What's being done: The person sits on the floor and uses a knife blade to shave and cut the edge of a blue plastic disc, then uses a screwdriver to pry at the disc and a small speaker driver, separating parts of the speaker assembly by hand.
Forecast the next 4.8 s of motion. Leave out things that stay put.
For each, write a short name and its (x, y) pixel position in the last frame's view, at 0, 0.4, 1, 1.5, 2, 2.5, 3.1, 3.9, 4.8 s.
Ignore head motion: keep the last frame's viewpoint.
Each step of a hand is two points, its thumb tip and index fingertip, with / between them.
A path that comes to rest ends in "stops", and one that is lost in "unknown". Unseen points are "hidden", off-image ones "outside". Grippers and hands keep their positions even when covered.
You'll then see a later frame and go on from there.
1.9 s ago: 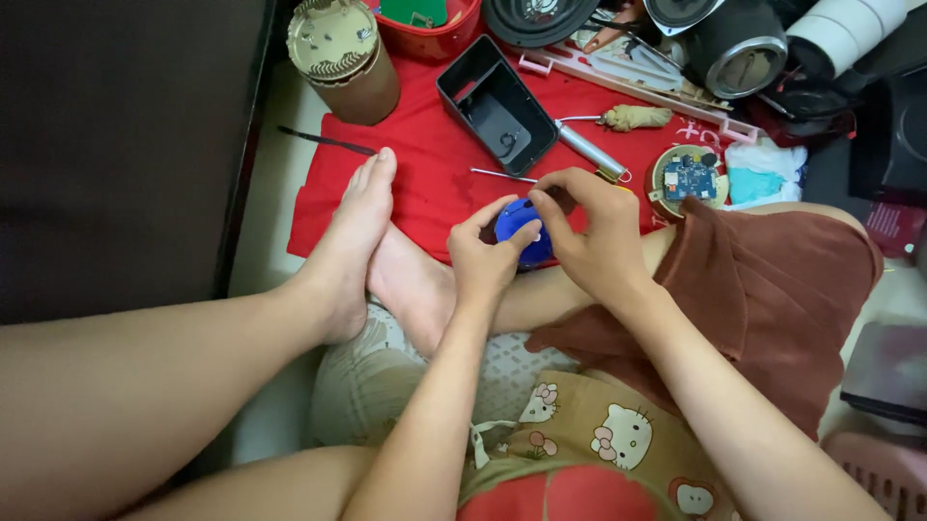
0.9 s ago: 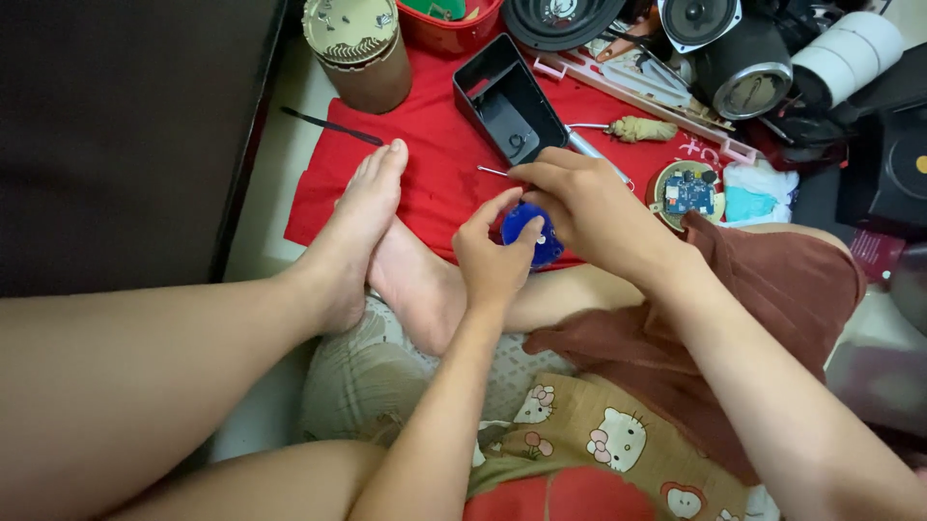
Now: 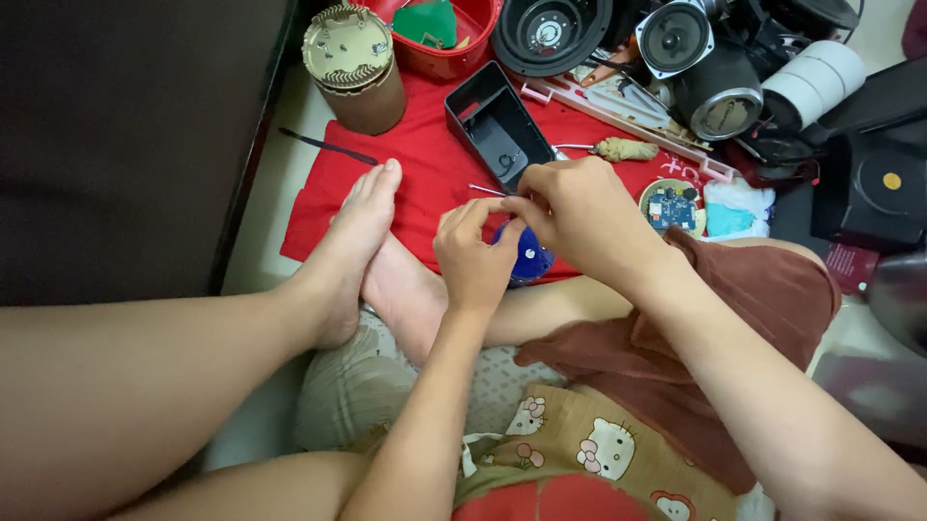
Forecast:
blue cylindrical speaker: (529, 253) (528, 255) (524, 252) (525, 253) (537, 250) (519, 211) (525, 231) (562, 246) (562, 236)
small black precision screwdriver: hidden hidden hidden hidden (583, 190) (604, 190) (571, 243) hidden hidden
left hand: (521, 217)/(515, 212) (525, 220)/(520, 214) (525, 217)/(519, 209) (532, 217)/(519, 209) (544, 274)/(523, 229) (469, 178)/(479, 192) (498, 197)/(481, 211) (443, 220)/(448, 194) (483, 265)/(475, 259)
right hand: (521, 206)/(528, 208) (509, 204)/(526, 205) (518, 200)/(528, 203) (524, 203)/(531, 203) (598, 188)/(602, 175) (637, 188)/(644, 182) (573, 224)/(579, 203) (539, 288)/(559, 220) (538, 273)/(562, 212)

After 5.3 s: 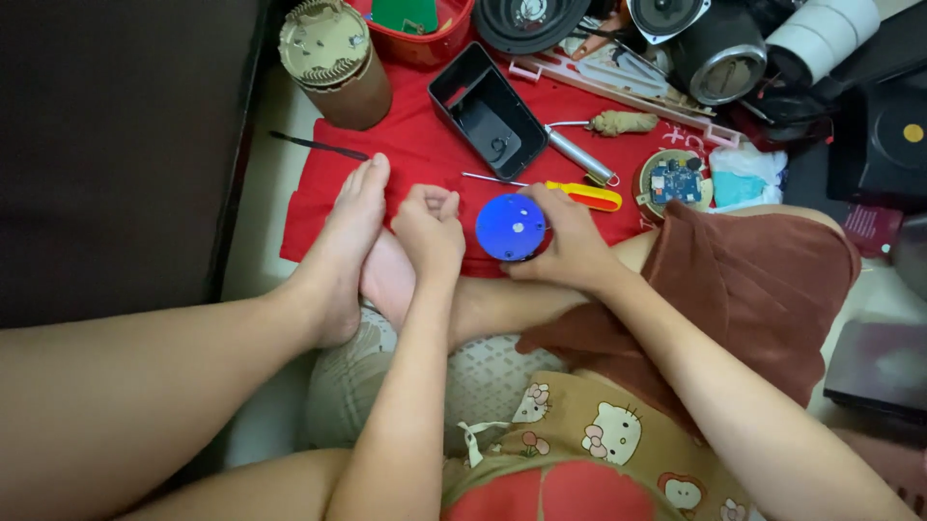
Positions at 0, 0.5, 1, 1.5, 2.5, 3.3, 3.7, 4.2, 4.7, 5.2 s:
brown towel: (739, 304) (739, 304) (772, 310) (767, 309) (763, 312) (764, 312) (764, 313) (778, 313) (770, 311) (766, 310)
left hand: (454, 197)/(448, 201) (494, 147)/(488, 144) (593, 240)/(597, 223) (586, 260)/(592, 243) (591, 269)/(595, 247) (614, 268)/(603, 265) (612, 265)/(609, 258) (599, 237)/(597, 242) (611, 246)/(609, 231) (615, 254)/(607, 234)
right hand: (504, 269)/(510, 198) (567, 314)/(561, 264) (675, 247)/(679, 234) (618, 271)/(624, 260) (621, 271)/(624, 260) (634, 267)/(642, 267) (631, 267)/(637, 266) (644, 255)/(649, 254) (640, 256)/(638, 249) (629, 264)/(633, 263)

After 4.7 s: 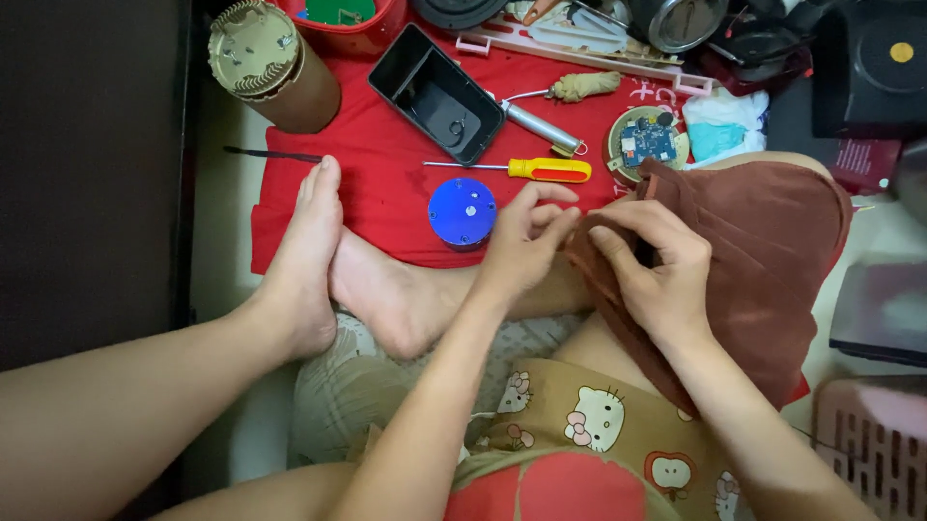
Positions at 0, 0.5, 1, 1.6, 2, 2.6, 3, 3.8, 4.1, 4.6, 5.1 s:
left hand: (575, 214)/(573, 198) (578, 222)/(569, 202) (583, 226)/(578, 211) (581, 227)/(590, 237) (579, 221)/(590, 233) (579, 223)/(589, 232) (582, 227)/(592, 228) (584, 230)/(600, 232) (583, 231)/(599, 232) (570, 223)/(584, 233) (574, 227)/(586, 234)
right hand: (593, 224)/(589, 217) (586, 233)/(589, 232) (586, 235)/(587, 237) (585, 233)/(593, 236) (584, 233)/(589, 229) (581, 227)/(587, 228) (586, 223)/(594, 228) (586, 223)/(596, 228) (587, 221)/(594, 227) (578, 230)/(586, 227) (589, 229)/(585, 231)

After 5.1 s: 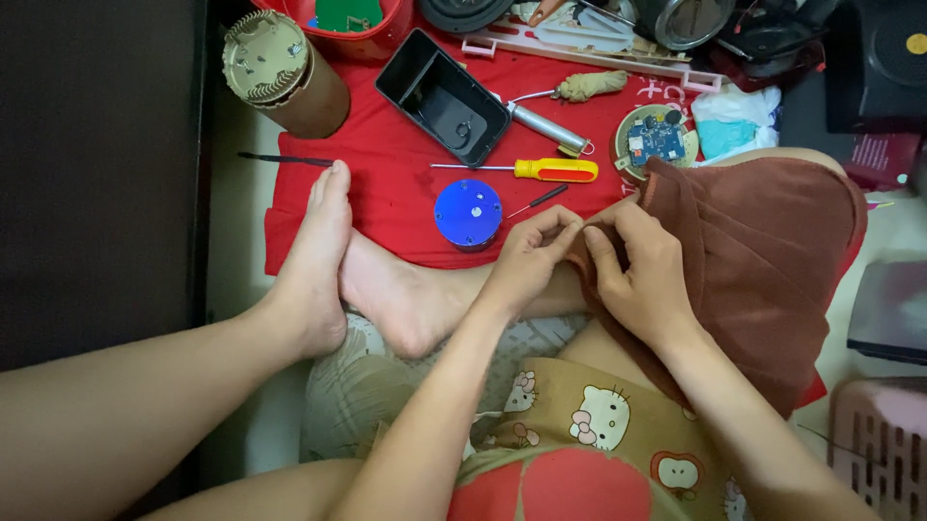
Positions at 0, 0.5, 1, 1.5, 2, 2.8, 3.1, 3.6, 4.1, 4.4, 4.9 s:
brown towel: (742, 268) (737, 268) (723, 267) (702, 271) stops
knife with silver handle: (539, 123) (539, 123) (539, 123) (518, 104) (519, 75) (526, 143) (521, 152) (517, 158) stops
left hand: (577, 226)/(588, 233) (575, 227)/(585, 234) (528, 203)/(538, 219) (487, 184)/(503, 198) (489, 163)/(498, 170) (513, 174)/(514, 167) (519, 171)/(515, 166) (515, 169)/(511, 165) (514, 168)/(513, 166) (513, 168)/(514, 166) (519, 174)/(516, 170)
right hand: (590, 228)/(585, 230) (579, 231)/(579, 231) (557, 224)/(551, 232) (527, 124)/(538, 106) (546, 135)/(556, 103) (543, 173)/(537, 201) (532, 180)/(531, 218) (521, 183)/(527, 224) stops

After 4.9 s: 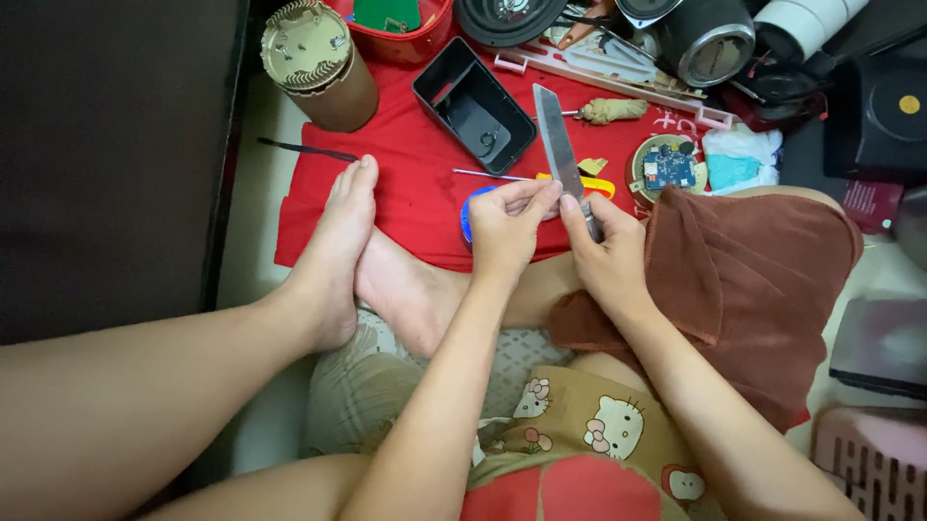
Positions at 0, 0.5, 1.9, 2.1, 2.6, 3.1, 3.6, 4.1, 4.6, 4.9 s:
right hand: (565, 196)/(571, 232) (564, 197)/(570, 235) (560, 204)/(561, 233) (568, 205)/(562, 203) (575, 201)/(562, 194) stops

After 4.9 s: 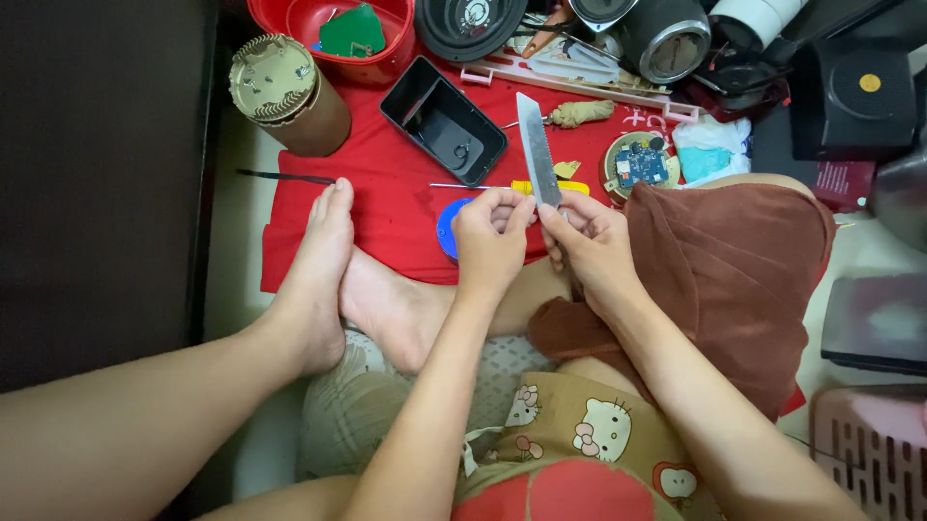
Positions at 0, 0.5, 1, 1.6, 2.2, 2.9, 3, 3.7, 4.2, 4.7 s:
left hand: (528, 202)/(528, 201) (526, 203)/(526, 206) (532, 199)/(534, 215) (525, 193)/(534, 213) (530, 199)/(534, 208) (524, 197)/(532, 211) (524, 196)/(533, 213) (525, 194)/(534, 211) (509, 186)/(517, 202) (421, 126)/(421, 122)

